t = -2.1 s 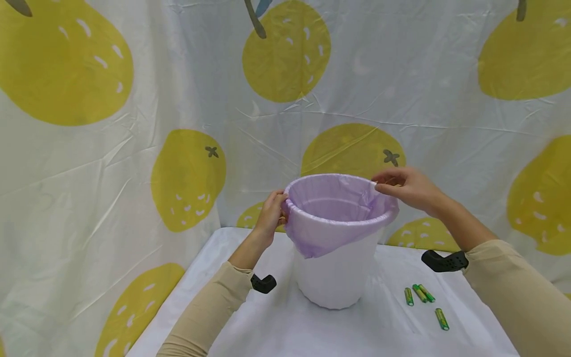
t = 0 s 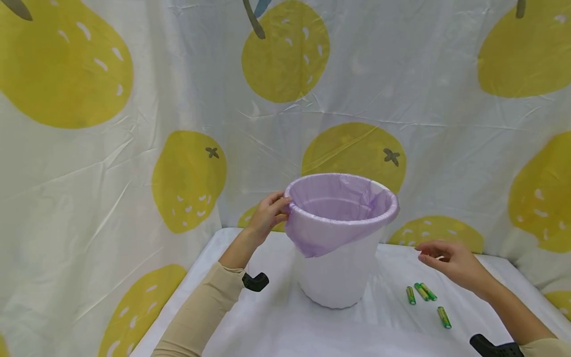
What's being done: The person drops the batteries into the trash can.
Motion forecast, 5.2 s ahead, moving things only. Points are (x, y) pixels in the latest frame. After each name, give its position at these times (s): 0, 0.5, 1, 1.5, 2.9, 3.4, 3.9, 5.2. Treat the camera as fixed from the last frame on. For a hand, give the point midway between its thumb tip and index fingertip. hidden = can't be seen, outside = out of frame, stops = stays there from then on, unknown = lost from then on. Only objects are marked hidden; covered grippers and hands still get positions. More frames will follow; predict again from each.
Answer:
green and yellow battery: (444, 317) (444, 317) (444, 317) (444, 317) (443, 303) (442, 286) (442, 271) (433, 213)
right hand: (424, 256) (429, 276) (433, 288) (444, 306) (450, 305) (449, 288) (451, 274) (445, 217)

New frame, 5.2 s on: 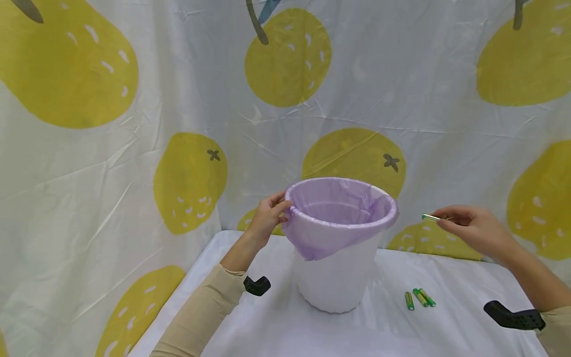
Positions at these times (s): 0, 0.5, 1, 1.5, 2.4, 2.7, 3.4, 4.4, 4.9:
green and yellow battery: (432, 217) (409, 199) (376, 190) (355, 182) hidden hidden hidden hidden hidden
right hand: (444, 222) (420, 202) (385, 192) (364, 183) (369, 190) (380, 192) (405, 201) (420, 226) (424, 244)

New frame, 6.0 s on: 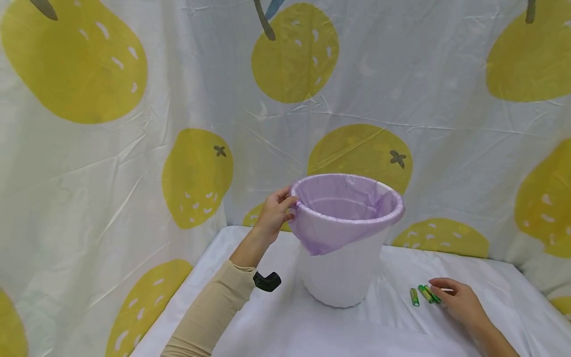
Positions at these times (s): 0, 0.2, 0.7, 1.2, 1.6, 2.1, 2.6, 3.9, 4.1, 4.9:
green and yellow battery: (433, 294) (433, 294) (430, 292) (432, 288) (434, 282) (434, 266) (429, 247) (418, 194) (407, 188) (372, 178)
right hand: (437, 285) (439, 290) (441, 297) (441, 291) (444, 281) (444, 266) (440, 250) (430, 197) (418, 191) (381, 179)

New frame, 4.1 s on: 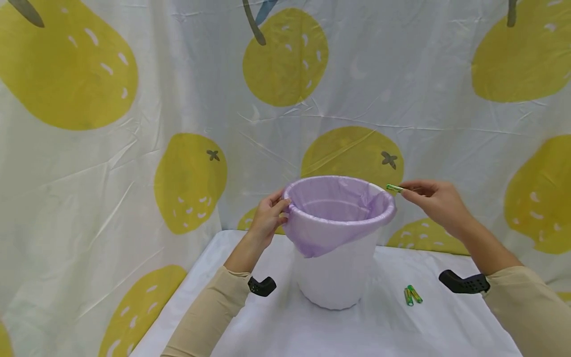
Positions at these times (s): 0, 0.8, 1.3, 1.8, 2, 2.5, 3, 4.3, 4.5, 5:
green and yellow battery: (396, 188) (362, 179) hidden hidden hidden hidden hidden hidden hidden hidden
right hand: (409, 191) (373, 180) (369, 181) (374, 186) (378, 187) (390, 188) (406, 194) (424, 247) (425, 252) (425, 265)

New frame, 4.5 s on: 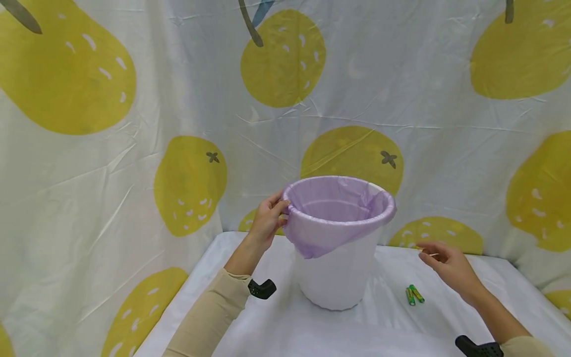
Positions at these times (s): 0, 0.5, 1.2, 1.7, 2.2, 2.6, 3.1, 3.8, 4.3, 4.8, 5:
green and yellow battery: (417, 294) (417, 294) (417, 294) (416, 292) (417, 291) (417, 285) (419, 276) (419, 255) (420, 243) (424, 227) (424, 214)
right hand: (426, 251) (426, 263) (425, 283) (423, 292) (429, 294) (429, 287) (431, 278) (432, 256) (434, 246) (439, 229) (440, 218)

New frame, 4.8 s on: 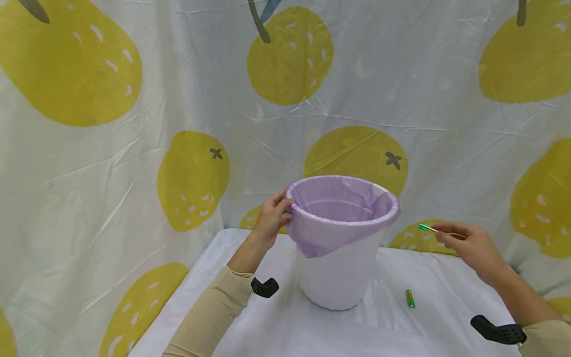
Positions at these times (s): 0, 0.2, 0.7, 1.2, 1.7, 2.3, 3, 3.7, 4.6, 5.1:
green and yellow battery: (428, 229) (428, 216) (409, 196) (385, 185) (358, 212) hidden hidden hidden hidden hidden
right hand: (443, 232) (444, 221) (423, 199) (400, 187) (377, 180) (383, 185) (401, 193) (416, 207) (421, 225) (420, 234)

